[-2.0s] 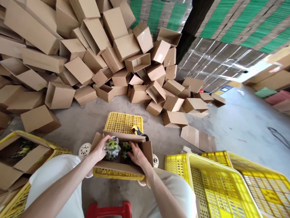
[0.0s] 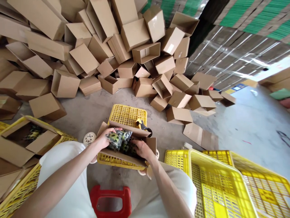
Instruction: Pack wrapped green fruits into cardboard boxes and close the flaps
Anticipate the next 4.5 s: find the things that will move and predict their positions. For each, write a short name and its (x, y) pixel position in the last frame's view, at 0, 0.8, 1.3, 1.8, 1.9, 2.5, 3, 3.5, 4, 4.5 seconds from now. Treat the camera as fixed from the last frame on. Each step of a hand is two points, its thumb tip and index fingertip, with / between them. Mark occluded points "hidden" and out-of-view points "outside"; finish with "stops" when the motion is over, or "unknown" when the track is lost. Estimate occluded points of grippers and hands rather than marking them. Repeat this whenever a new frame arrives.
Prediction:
green fruit in black-dotted plastic wrap: (113, 140) (113, 147) (107, 143) (107, 143) (108, 144) (121, 152) (118, 143) (123, 144) (135, 141) (136, 139)
green fruit in black-dotted plastic wrap: (125, 139) (130, 139) (125, 130) (125, 129) (127, 130) (127, 141) (124, 140) (123, 138) (122, 136) (127, 140)
green fruit in black-dotted plastic wrap: (133, 148) hidden hidden (141, 141) (144, 141) (135, 145) (135, 149) hidden hidden (137, 150)
left hand: (116, 132)/(122, 129) (125, 135)/(125, 139) (119, 129)/(118, 131) (120, 128)/(118, 132) (121, 129)/(119, 133) (127, 129)/(130, 135) (115, 146)/(117, 140) (123, 132)/(125, 133) (116, 136)/(119, 130) (114, 134)/(117, 136)
right hand: (136, 148)/(129, 144) (139, 133)/(136, 130) (127, 149)/(125, 145) (144, 134)/(143, 138) (147, 132)/(146, 136) (126, 151)/(127, 140) (136, 142)/(134, 141) (125, 151)/(126, 133) (141, 132)/(131, 135) unknown

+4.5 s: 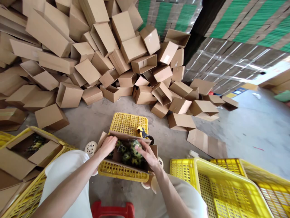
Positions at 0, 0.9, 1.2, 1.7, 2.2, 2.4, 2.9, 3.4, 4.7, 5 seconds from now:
green fruit in black-dotted plastic wrap: (136, 147) (136, 144) (136, 146) (132, 148) (130, 146) (133, 146) (136, 145) (130, 148) (127, 148) (123, 146)
green fruit in black-dotted plastic wrap: (121, 147) (121, 147) (121, 147) (123, 146) hidden hidden hidden (122, 151) (117, 156) (117, 156)
left hand: (114, 142)/(117, 145) (113, 147)/(116, 148) (111, 147)/(114, 149) (122, 139)/(119, 142) (130, 141)/(129, 142) (130, 138)/(128, 140) (130, 140)/(124, 142) (125, 147)/(122, 147) (124, 156)/(128, 143) (123, 154)/(124, 145)

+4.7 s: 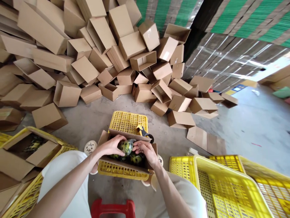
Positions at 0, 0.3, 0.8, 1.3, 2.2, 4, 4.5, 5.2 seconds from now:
green fruit in black-dotted plastic wrap: (126, 147) (123, 145) (130, 150) (125, 144) (136, 149) (122, 149) (127, 149) (130, 153)
green fruit in black-dotted plastic wrap: (137, 159) (136, 158) (134, 158) (133, 158) (134, 160) (134, 153) (142, 155) hidden
left hand: (124, 155)/(127, 142) (123, 153)/(124, 144) (128, 155)/(131, 141) (125, 141)/(129, 138) (130, 148)/(133, 142) (129, 142)/(127, 140) (131, 155)/(131, 140) (134, 154)/(135, 148)
right hand: (138, 141)/(133, 145) (135, 162)/(130, 153) (136, 146)/(135, 146) (140, 156)/(135, 145) (143, 139)/(139, 139) (136, 164)/(133, 163) (143, 143)/(147, 151) (136, 144)/(136, 144)

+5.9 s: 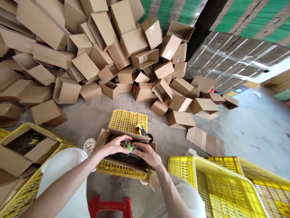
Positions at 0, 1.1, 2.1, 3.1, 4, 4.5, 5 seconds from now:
green fruit in black-dotted plastic wrap: (129, 148) (127, 150) (133, 144) (131, 142) (132, 145) (128, 142) (121, 143)
green fruit in black-dotted plastic wrap: hidden hidden (119, 147) (114, 152) stops
left hand: (129, 153)/(132, 140) (121, 146)/(124, 144) (110, 146)/(118, 142) (123, 135)/(123, 137) (116, 141)/(118, 142) (119, 142)/(118, 145) unknown
right hand: (133, 150)/(131, 144) (131, 155)/(129, 146) (139, 141)/(136, 138) (133, 145)/(131, 138) (137, 147)/(136, 139) (133, 143)/(132, 138) (132, 148)/(129, 146)

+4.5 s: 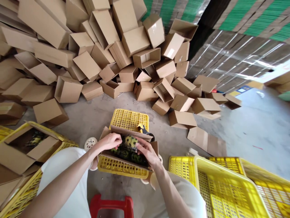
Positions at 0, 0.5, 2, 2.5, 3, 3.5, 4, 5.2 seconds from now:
green fruit in black-dotted plastic wrap: (130, 142) (123, 142) (125, 135) (124, 135) (130, 141) (127, 143) (126, 146) hidden
green fruit in black-dotted plastic wrap: (137, 158) (137, 158) (133, 155) (135, 157) (134, 155) (134, 156) (139, 147) (134, 148)
right hand: (136, 143)/(134, 137) (134, 148)/(131, 145) (134, 152)/(130, 150) (136, 152)/(133, 152) (130, 154)/(127, 154) (138, 151)/(132, 147) (145, 142)/(143, 141) (138, 156)/(135, 156)

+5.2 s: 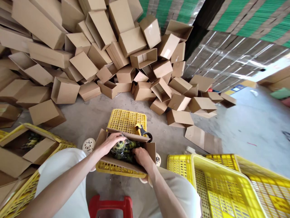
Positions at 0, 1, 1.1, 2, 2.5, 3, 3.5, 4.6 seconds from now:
green fruit in black-dotted plastic wrap: hidden (121, 149) (118, 148) (124, 149) (132, 141) (131, 147) (130, 147) (131, 140)
green fruit in black-dotted plastic wrap: (131, 147) (136, 156) stops
right hand: (136, 155)/(133, 155) (135, 144)/(133, 140) (138, 144)/(135, 143) (130, 153)/(127, 146) (134, 145)/(134, 138) (140, 146)/(135, 143) (139, 145)/(133, 142) (139, 140)/(136, 137)

